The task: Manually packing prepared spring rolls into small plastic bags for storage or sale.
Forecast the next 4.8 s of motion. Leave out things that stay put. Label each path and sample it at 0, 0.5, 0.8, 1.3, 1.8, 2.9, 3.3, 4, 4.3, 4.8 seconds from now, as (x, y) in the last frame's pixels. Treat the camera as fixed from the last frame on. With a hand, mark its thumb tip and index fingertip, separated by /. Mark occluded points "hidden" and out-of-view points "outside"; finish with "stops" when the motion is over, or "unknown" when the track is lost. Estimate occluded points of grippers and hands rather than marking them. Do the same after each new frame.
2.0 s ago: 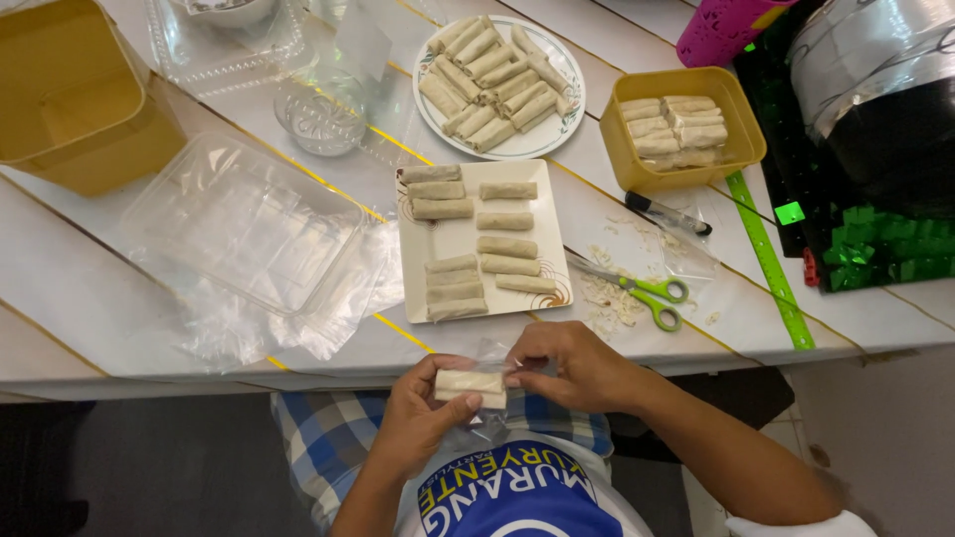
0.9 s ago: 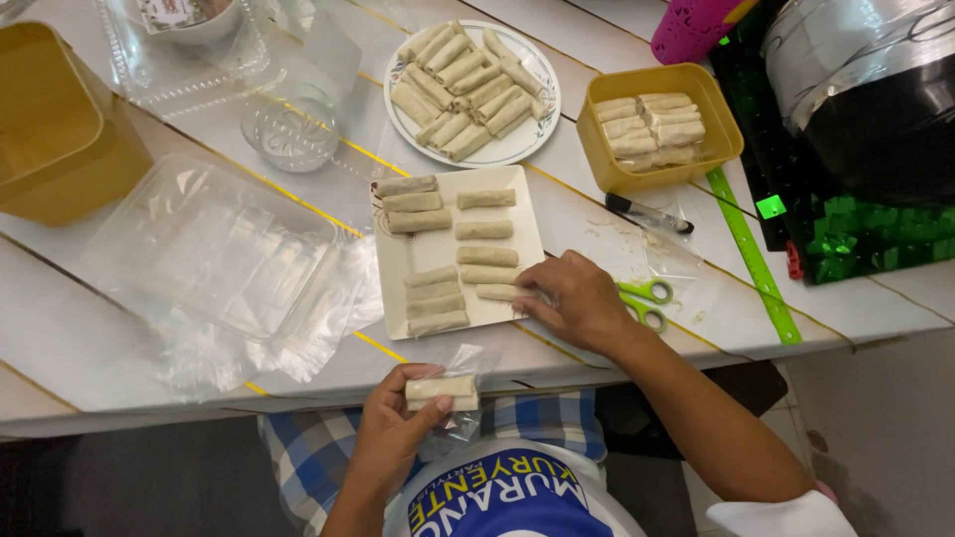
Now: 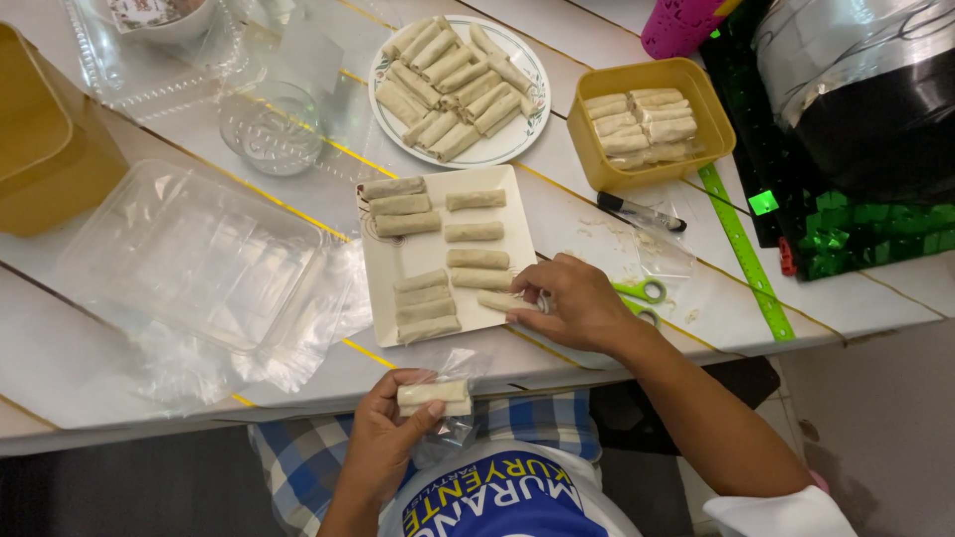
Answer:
small clear plastic bag of spring rolls: (437, 398) (443, 399) (443, 398) (443, 398) (444, 396) (444, 398) (447, 403) (449, 413) stops
pale spring roll: (507, 303) (509, 301) (510, 299) (514, 293) (514, 293) (512, 297) (517, 325) (483, 360) (465, 371) (440, 382)
left hand: (441, 405)/(433, 381) (446, 403)/(440, 380) (448, 403)/(439, 380) (449, 406)/(440, 380) (448, 403)/(441, 378) (449, 406)/(440, 373) (456, 411)/(445, 367) (460, 420)/(453, 383) (461, 424)/(449, 385) (446, 414)/(450, 381)
right hand: (511, 319)/(515, 295) (507, 323)/(510, 296) (511, 307)/(508, 295) (519, 275)/(521, 284) (530, 256)/(528, 248) (513, 310)/(514, 292) (523, 339)/(513, 322) (489, 372)/(477, 355) (471, 385)/(460, 367) (448, 392)/(440, 374)

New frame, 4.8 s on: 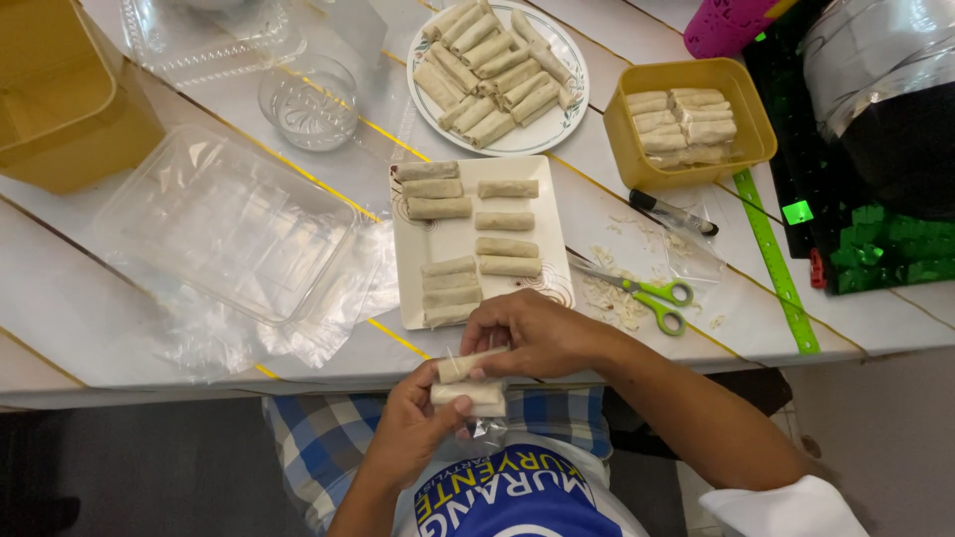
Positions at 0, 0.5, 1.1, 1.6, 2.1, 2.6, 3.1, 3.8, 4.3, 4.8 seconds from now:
small clear plastic bag of spring rolls: (472, 401) (469, 392) (467, 392) (465, 399) (474, 410) (475, 429) (473, 420) (469, 406) (466, 395) (469, 397)
pale spring roll: (469, 365) (455, 364) (453, 370) (451, 377) (458, 384) (466, 404) (469, 400) (463, 388) (462, 360) (464, 358)
left hand: (470, 398)/(473, 366) (447, 378)/(456, 361) (447, 378)/(454, 358) (456, 388)/(460, 360) (462, 393)/(471, 361) (461, 407)/(476, 377) (467, 401)/(469, 372) (470, 391)/(466, 373) (483, 410)/(474, 358) (465, 405)/(472, 359)
right hand: (476, 376)/(469, 358) (501, 380)/(478, 325) (482, 373)/(477, 369) (473, 379)/(474, 379) (484, 407)/(488, 399) (497, 447)/(489, 437) (503, 418)/(498, 401) (497, 397)/(501, 387) (489, 375)/(498, 376) (489, 370)/(499, 367)

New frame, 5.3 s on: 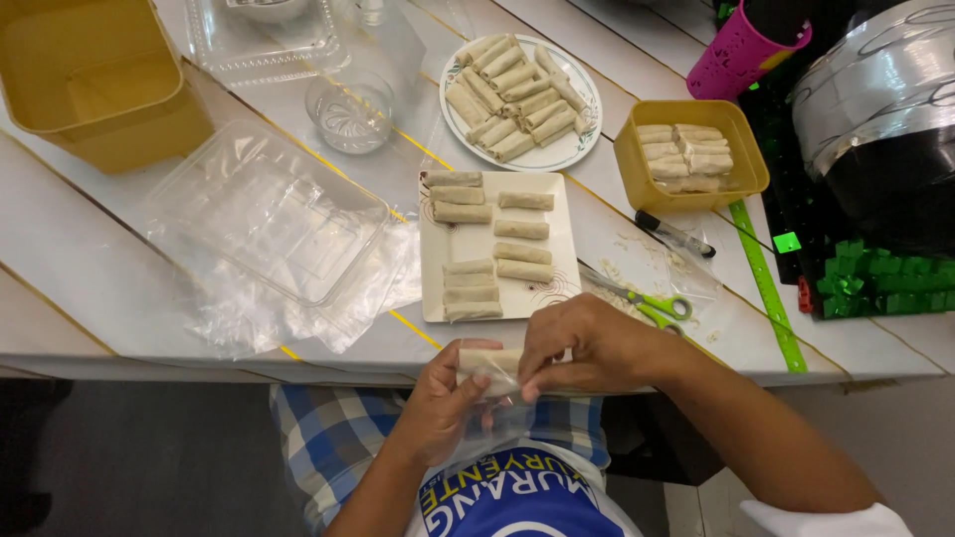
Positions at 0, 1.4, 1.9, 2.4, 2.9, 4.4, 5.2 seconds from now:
small clear plastic bag of spring rolls: (489, 382) (480, 372) (483, 366) (496, 366) (483, 367) (486, 367) (487, 357)
pale spring roll: (489, 361) (471, 359) (479, 349) (495, 354) (480, 346) (493, 338) (498, 328)
left hand: (491, 376)/(499, 350) (489, 374)/(482, 330) (485, 364)/(486, 337) (503, 376)/(495, 331) (490, 363)/(488, 339) (483, 365)/(479, 324) (497, 377)/(486, 321)
right hand: (525, 402)/(521, 391) (482, 340)/(481, 344) (489, 315)/(494, 323) (502, 314)/(501, 315) (498, 343)/(491, 324) (516, 355)/(528, 359) (520, 360)/(547, 355)

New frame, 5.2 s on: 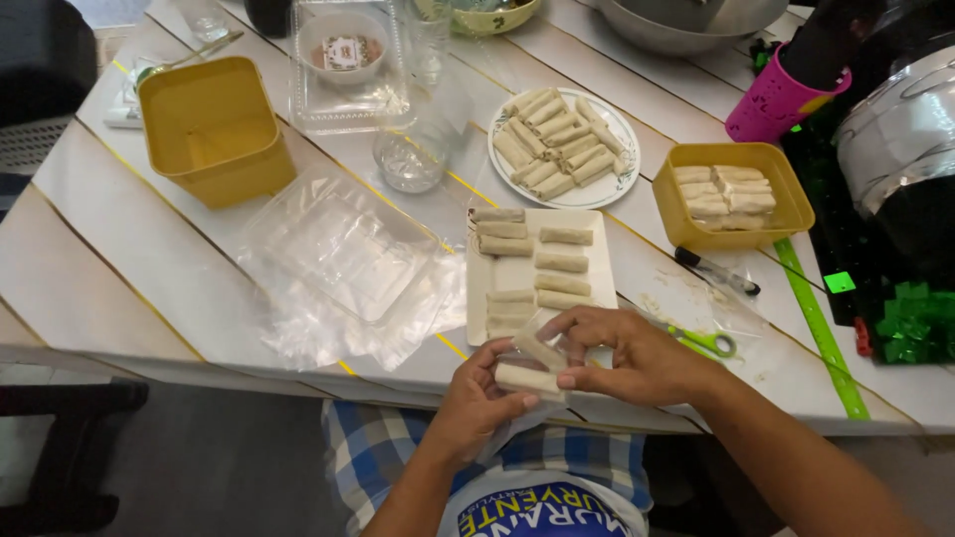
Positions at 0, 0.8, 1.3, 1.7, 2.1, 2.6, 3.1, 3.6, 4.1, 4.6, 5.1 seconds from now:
small clear plastic bag of spring rolls: (528, 377) (543, 388) (543, 393) (547, 395) (547, 393) (539, 381) (538, 380) (534, 381) (534, 384) (543, 382) (545, 388)
pale spring roll: (539, 351) (549, 368) (558, 376) (562, 378) (561, 378) (545, 357) (542, 364) (531, 367) (529, 366) (539, 358) (544, 370)
left hand: (537, 398)/(527, 346) (530, 377)/(536, 354) (547, 411)/(537, 363) (553, 412)/(545, 361) (555, 411)/(542, 349) (543, 392)/(534, 352) (548, 391)/(533, 346) (541, 394)/(527, 349) (526, 376)/(530, 356) (518, 361)/(533, 348) (536, 408)/(534, 340)
right hand: (559, 380)/(584, 376) (558, 332)/(544, 350) (580, 350)/(547, 365) (575, 353)/(551, 361) (592, 361)/(544, 360) (564, 341)/(547, 348) (543, 347)/(540, 352) (529, 357)/(526, 361) (547, 365)/(539, 358) (558, 358)/(554, 354) (564, 359)/(564, 364)

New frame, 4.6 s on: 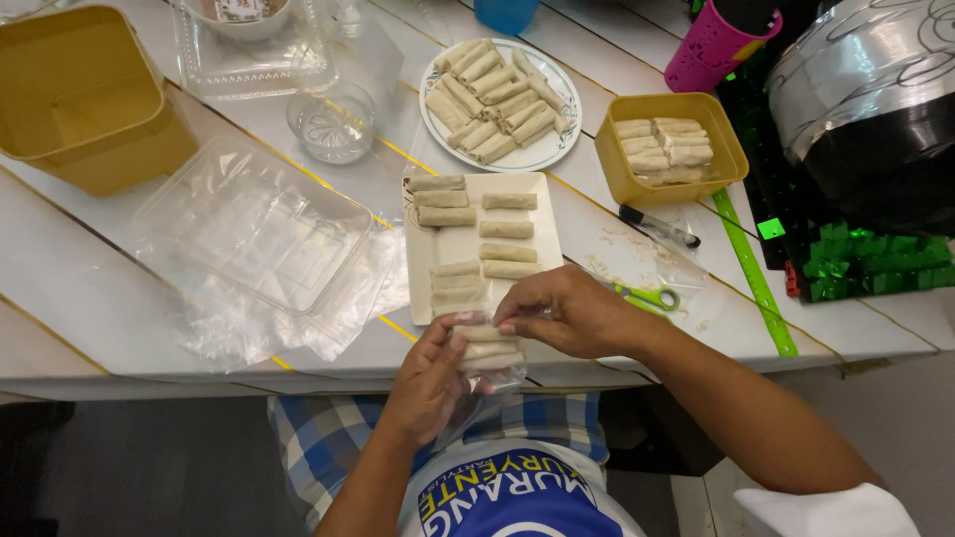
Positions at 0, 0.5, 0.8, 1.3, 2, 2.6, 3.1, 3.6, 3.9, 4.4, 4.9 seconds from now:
small clear plastic bag of spring rolls: (489, 357) (492, 363) (487, 355) (480, 323) (523, 308) (522, 321) (523, 308) (529, 305) (515, 315) (524, 326) (525, 321)
pale spring roll: (483, 333) (489, 345) (484, 341) (479, 306) (528, 289) (526, 296) (527, 293) (540, 291) (527, 298) (545, 322) (550, 305)
left hand: (462, 338)/(479, 321) (483, 385)/(478, 314) (490, 359)/(484, 325) (466, 304)/(462, 306) (523, 266)/(522, 268) (513, 270)/(509, 271) (518, 278)/(505, 273) (501, 283)/(497, 263) (500, 345)/(471, 315) (508, 338)/(491, 307) (424, 383)/(458, 335)
right hand: (502, 332)/(498, 328) (509, 332)/(510, 337) (490, 329)/(488, 320) (512, 359)/(506, 325) (514, 333)/(510, 334) (510, 353)/(493, 348) (524, 347)/(531, 313) (537, 299)/(529, 284) (542, 308)/(533, 292) (522, 350)/(522, 329) (556, 315)/(552, 311)

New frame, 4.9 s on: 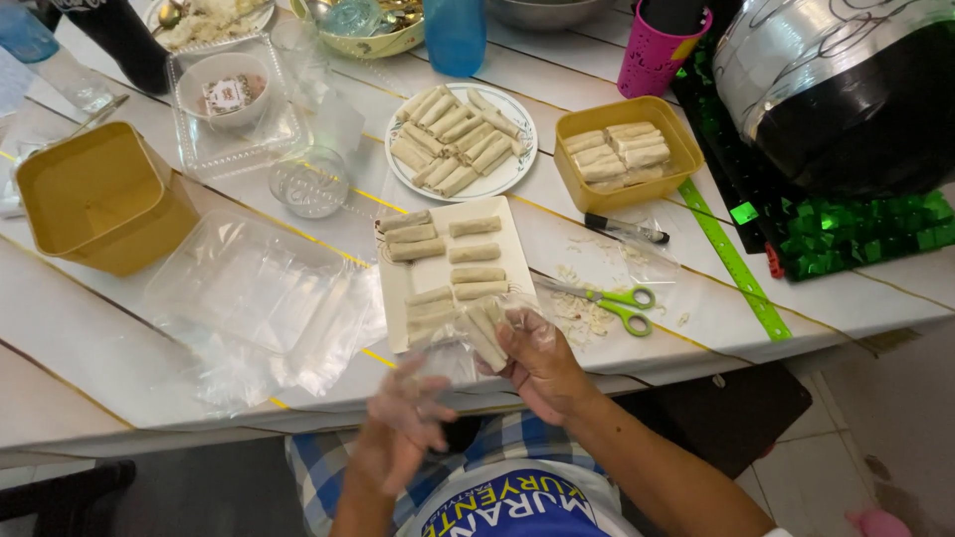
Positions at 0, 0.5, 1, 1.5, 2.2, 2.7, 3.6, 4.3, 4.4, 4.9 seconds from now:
small clear plastic bag of spring rolls: (475, 339) (449, 371) (433, 415) (442, 433) (425, 435) (428, 433) (418, 411) (419, 408) (422, 413) (434, 422)
pale spring roll: (497, 321) (472, 359) (458, 411) (466, 428) (454, 433) (465, 423) (460, 395) (463, 397) stops
left hand: (379, 407)/(421, 360) (389, 380)/(399, 383) (398, 403)/(385, 367) (430, 430)/(406, 392) (413, 430)/(391, 387) (402, 417)/(391, 382) (395, 394)/(384, 361) (395, 392)/(389, 361) (397, 395)/(391, 365) (428, 424)/(439, 399)
right hand: (501, 329)/(502, 325) (486, 350)/(485, 355) (474, 395)/(461, 386) (489, 404)/(479, 381) (495, 430)/(507, 422) (520, 396)/(490, 424) (501, 395)/(498, 399) (488, 386)/(491, 394) (487, 392)/(487, 401) (479, 407)/(474, 411)

